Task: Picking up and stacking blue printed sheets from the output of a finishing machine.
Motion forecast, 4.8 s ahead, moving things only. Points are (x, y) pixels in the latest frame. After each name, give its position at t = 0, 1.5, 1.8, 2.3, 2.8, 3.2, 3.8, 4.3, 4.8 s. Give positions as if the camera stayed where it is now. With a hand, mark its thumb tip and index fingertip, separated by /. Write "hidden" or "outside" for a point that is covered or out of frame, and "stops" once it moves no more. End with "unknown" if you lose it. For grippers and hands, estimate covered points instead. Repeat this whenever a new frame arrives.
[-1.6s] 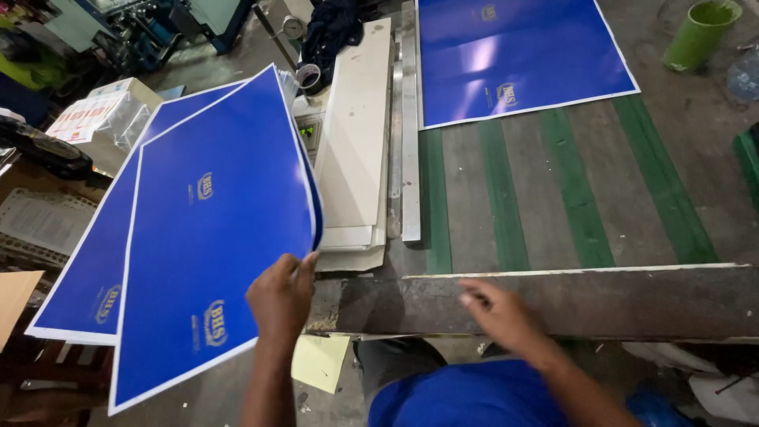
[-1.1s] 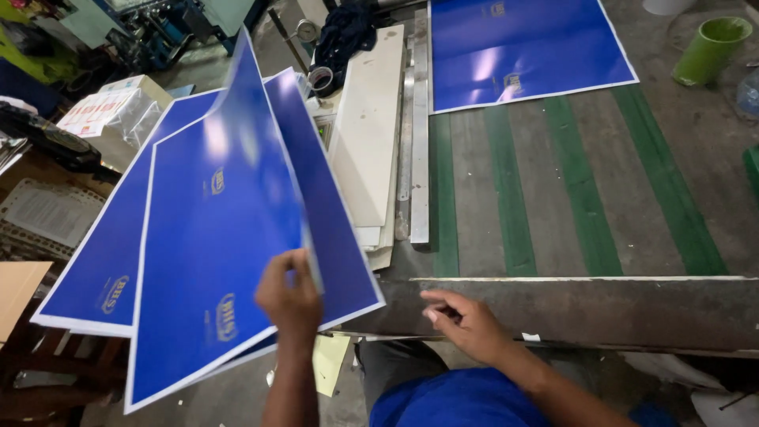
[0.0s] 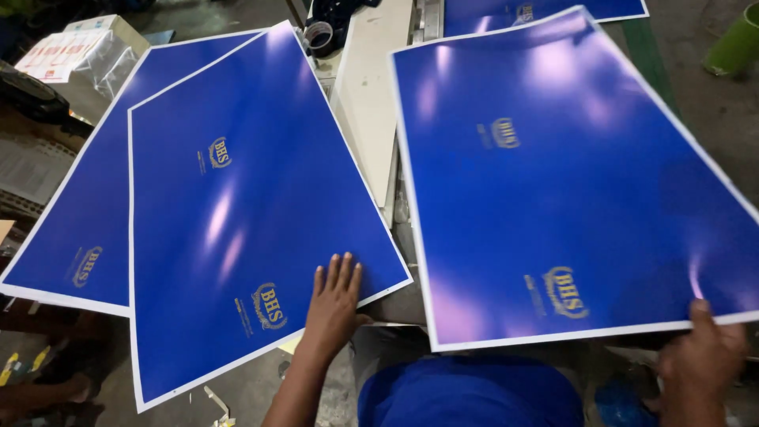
blue BHS printed sheet: (563, 196) (546, 106) (549, 90) (515, 56) stops
blue BHS printed sheet: (249, 213) (222, 194) (219, 197) (269, 184) (373, 202) (536, 167) (598, 178) (597, 190) (574, 200)
blue BHS printed sheet: hidden hidden hidden (163, 327) (163, 327) (163, 327) (224, 196) (240, 196) (238, 197)
left hand: (367, 321)/(357, 262) (233, 255)/(230, 253) (263, 264)/(262, 263) (379, 260)/(376, 253) (428, 303)/(419, 278) (361, 312)/(349, 269) (268, 256)/(268, 251) (301, 251)/(300, 248) (301, 253)/(302, 252)
right hand: (697, 301)/(703, 289) (622, 228)/(643, 212) (571, 198)/(600, 174) (456, 272)/(454, 238) (524, 274)/(521, 270) (685, 284)/(692, 271) outside/(758, 327) (747, 349)/(744, 338) (708, 348)/(706, 342)

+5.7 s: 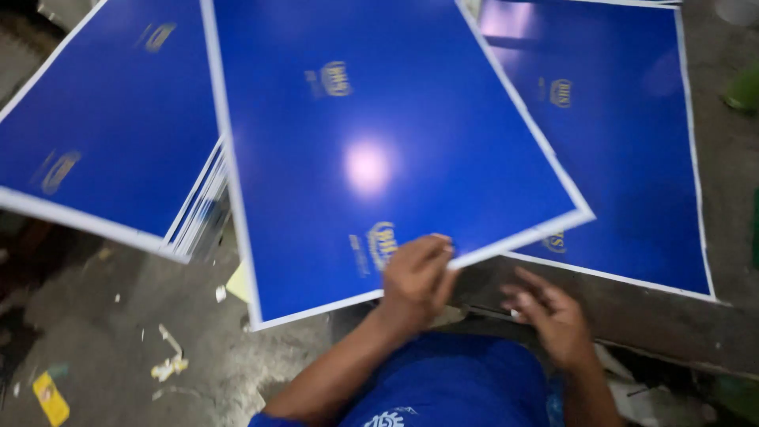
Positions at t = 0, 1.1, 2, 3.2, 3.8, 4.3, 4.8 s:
blue BHS printed sheet: (379, 148) (533, 160) (572, 182) (572, 192) (576, 174) (575, 135) (571, 81)
blue BHS printed sheet: (119, 107) (119, 107) (119, 107) (119, 107) (119, 107) (143, 85) (132, 82)
left hand: (455, 265)/(450, 249) (256, 167)/(237, 164) (254, 178)/(239, 174) (196, 204)/(141, 186) (166, 229)/(150, 217) (141, 231)/(142, 238) (104, 206)/(101, 177)
right hand: (524, 291)/(519, 270) (659, 322)/(668, 299) (691, 366)/(703, 346) (673, 365)/(682, 351) (642, 345)/(644, 340) (622, 267)/(618, 263) (611, 298)/(610, 281)

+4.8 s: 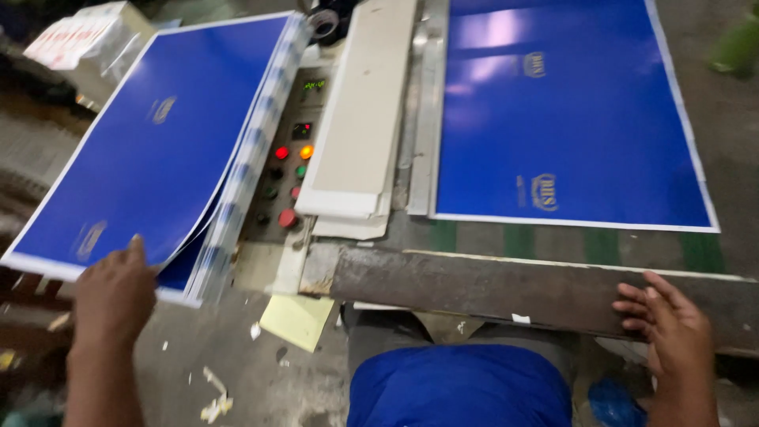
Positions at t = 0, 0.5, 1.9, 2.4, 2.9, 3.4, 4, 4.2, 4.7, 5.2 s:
blue BHS printed sheet: (148, 154) (141, 148) (492, 169) (510, 165) (537, 159) (578, 149) (563, 84) stops
blue BHS printed sheet: hidden hidden (155, 150) (158, 158) (175, 155) (218, 196) (308, 217) (347, 210) (459, 198) (544, 197)
left hand: (138, 269)/(133, 242) (140, 263)/(138, 272) (213, 271)/(164, 268) (203, 291)/(190, 294) (257, 271)/(248, 277) (324, 259)/(316, 265) (454, 275)/(454, 264) (475, 291)/(471, 273) (256, 291)/(219, 279) (212, 292)/(200, 306)
right hand: (649, 292)/(646, 275) (634, 274)/(634, 257) (640, 270)/(634, 254) unknown

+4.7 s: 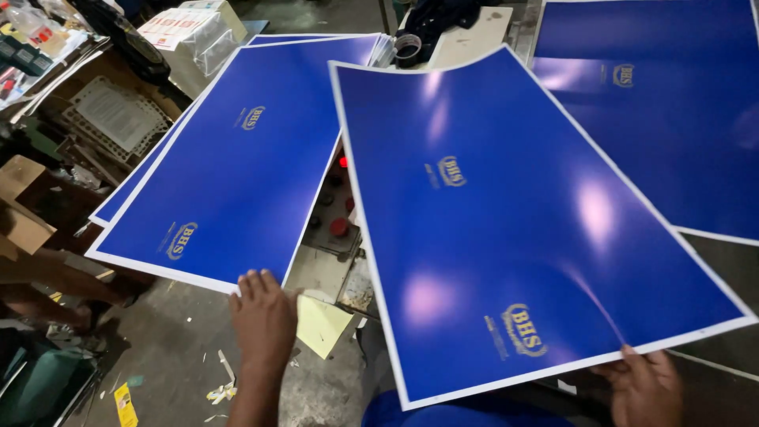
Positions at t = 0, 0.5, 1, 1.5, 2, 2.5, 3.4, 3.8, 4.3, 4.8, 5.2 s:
blue BHS printed sheet: (504, 231) (592, 245) (644, 259) (659, 272) (655, 252) (644, 213) (601, 107) stops
blue BHS printed sheet: (237, 166) (243, 166) (259, 168) (394, 180) (404, 185) (389, 193) (500, 228) (585, 220) (615, 254) (651, 269) (645, 272)
blue BHS printed sheet: hidden hidden hidden (247, 230) (247, 230) (247, 230) (247, 230) (247, 230) (299, 185) (319, 188) (307, 194)
left hand: (296, 289)/(266, 271) (259, 282)/(246, 293) (200, 242)/(192, 258) (359, 278)/(351, 278) (407, 288)/(399, 289) (406, 297)/(405, 289) (431, 275)/(428, 253) (360, 299)/(332, 269) (328, 268)/(319, 275) (358, 266)/(353, 270) (353, 268)/(350, 272)
right hand: (623, 346)/(619, 331) (727, 398)/(732, 381) outside outside outside (733, 378)/(728, 365) (611, 360)/(613, 351) (754, 388)/(742, 367) outside outside outside

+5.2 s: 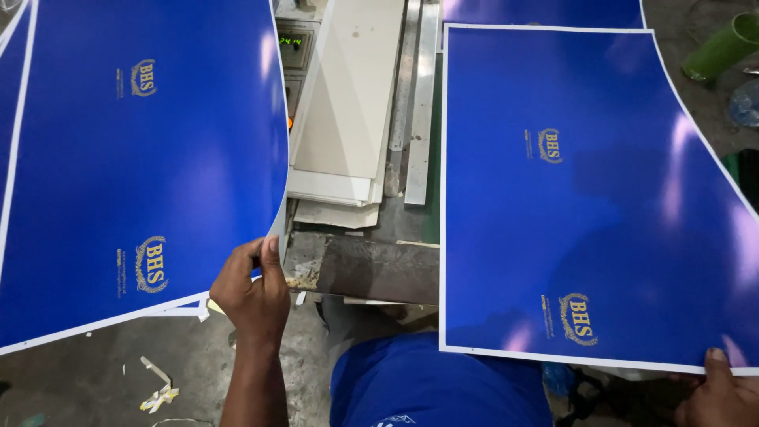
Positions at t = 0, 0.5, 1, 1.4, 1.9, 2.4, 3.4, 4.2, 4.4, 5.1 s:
blue BHS printed sheet: (581, 202) (567, 207) (559, 161) outside stops
blue BHS printed sheet: (148, 160) (155, 155) (142, 164) (124, 176) (237, 236) (430, 151) (401, 116) (549, 189) (618, 210) (725, 165)
blue BHS printed sheet: (7, 107) (7, 107) (7, 107) (7, 107) (7, 107) (7, 107) (7, 107) (7, 107) (7, 107) (67, 138)
left hand: (271, 236)/(268, 240) (268, 232)/(267, 236) (267, 238)/(268, 240) (278, 248)/(279, 245) (446, 283)/(442, 269) (313, 227)/(305, 244) (328, 227)/(320, 241) (165, 227)/(104, 224) (213, 247)/(135, 235) (161, 243)/(130, 276)
right hand: (720, 352)/(727, 334) (684, 353)/(684, 341) (659, 279)/(658, 278) (608, 277)/(595, 275) (422, 289)/(420, 273) (525, 249)/(521, 265) unknown

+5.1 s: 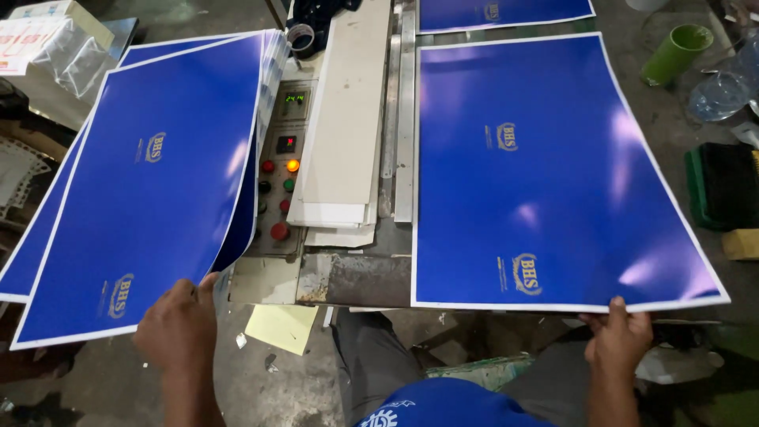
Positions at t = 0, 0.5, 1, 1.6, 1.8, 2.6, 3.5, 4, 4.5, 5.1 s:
blue BHS printed sheet: (534, 184) (546, 110) (538, 28) stops
blue BHS printed sheet: (154, 202) (137, 184) (123, 160) (294, 223) (341, 222) (474, 198) (518, 181) (495, 135) (510, 78) (510, 78)
blue BHS printed sheet: hidden hidden (130, 202) (130, 202) (130, 202) (130, 202) (130, 202) (130, 202) (137, 193) (220, 193)
left hand: (212, 278)/(190, 306) (146, 263)/(139, 284) (6, 296)/(18, 302) (452, 269)/(445, 258) (442, 271)/(426, 247) (275, 222)/(251, 217) (297, 251)/(279, 242) (239, 281)/(193, 275) (196, 271)/(184, 287) (353, 247)/(354, 245)
right hand: (617, 299)/(615, 292) (595, 227)/(588, 220) (562, 266)/(561, 255) (431, 300)/(428, 280) (482, 284)/(477, 283) (643, 306)/(642, 282) (662, 339)/(665, 329) (615, 246)/(614, 244) (606, 283)/(609, 273) (440, 282)/(440, 263)

